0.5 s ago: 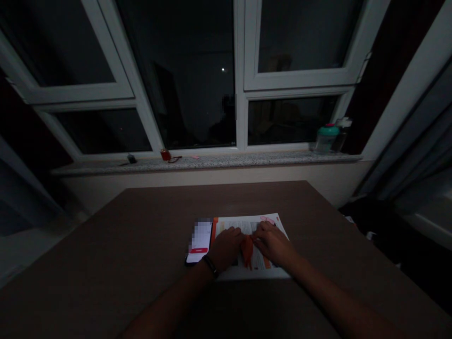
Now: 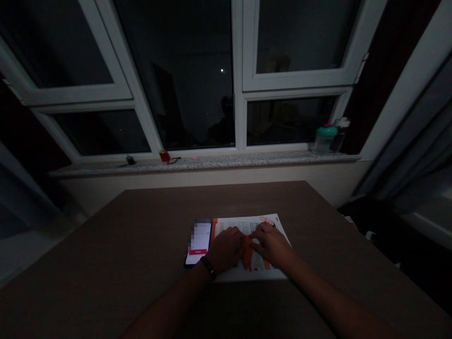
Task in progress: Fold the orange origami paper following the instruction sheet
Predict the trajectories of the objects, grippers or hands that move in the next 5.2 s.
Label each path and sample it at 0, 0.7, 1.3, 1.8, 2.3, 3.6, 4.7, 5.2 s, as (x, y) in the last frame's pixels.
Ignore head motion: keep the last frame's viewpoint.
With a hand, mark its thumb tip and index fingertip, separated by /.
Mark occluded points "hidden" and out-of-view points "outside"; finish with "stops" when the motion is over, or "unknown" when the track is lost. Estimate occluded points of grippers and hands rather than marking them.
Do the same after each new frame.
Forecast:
orange origami paper: (246, 251) (248, 245) (246, 243) (246, 244) (248, 242) (248, 244) (246, 243) (246, 234)

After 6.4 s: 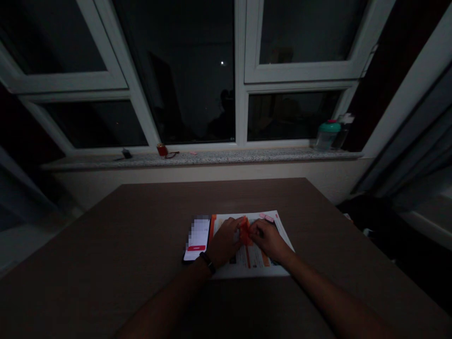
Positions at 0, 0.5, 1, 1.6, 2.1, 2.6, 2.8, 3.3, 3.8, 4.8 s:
orange origami paper: (244, 233) (245, 234) (244, 235) (244, 234) (244, 236) (245, 238) (245, 241) (245, 241) (245, 242) (248, 238)
left hand: (244, 238)/(245, 222) (242, 242)/(244, 236) (244, 241)/(242, 238) (244, 241)/(241, 241) (242, 242)/(240, 244) (242, 243)/(240, 244) (244, 244)/(241, 243) (242, 245)/(242, 242) (242, 245)/(238, 244) (245, 251)/(251, 241)
right hand: (253, 235)/(252, 235) (254, 237)/(251, 237) (251, 237)/(250, 239) (253, 238)/(250, 240) (253, 240)/(251, 244) (251, 241)/(252, 245) (250, 245)/(249, 241) (250, 246)/(250, 243) (251, 243)/(251, 242) (254, 237)/(252, 237)

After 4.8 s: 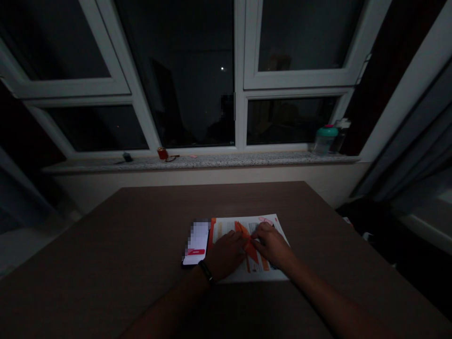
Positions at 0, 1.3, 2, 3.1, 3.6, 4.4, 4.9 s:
left hand: (244, 255)/(250, 245) (248, 256)/(250, 236) (240, 240)/(238, 244) (243, 240)/(243, 235) (243, 243)/(242, 230) (242, 245)/(241, 241) (238, 245)/(241, 246)
right hand: (254, 241)/(252, 241) (254, 235)/(252, 235) (249, 246)/(242, 248) (251, 239)/(249, 237) (253, 241)/(251, 240) (250, 240)/(250, 245) (254, 243)/(252, 248)

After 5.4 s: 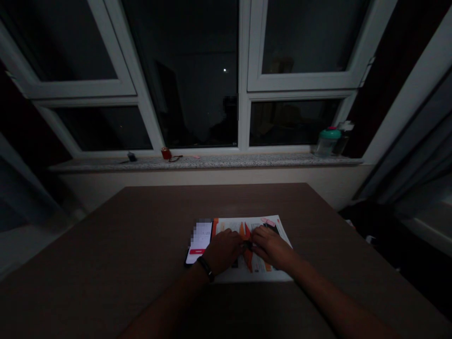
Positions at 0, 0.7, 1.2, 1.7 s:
right hand: (253, 247)/(250, 246) (252, 249)/(247, 250) (254, 254)/(250, 257) (255, 251)/(250, 251)

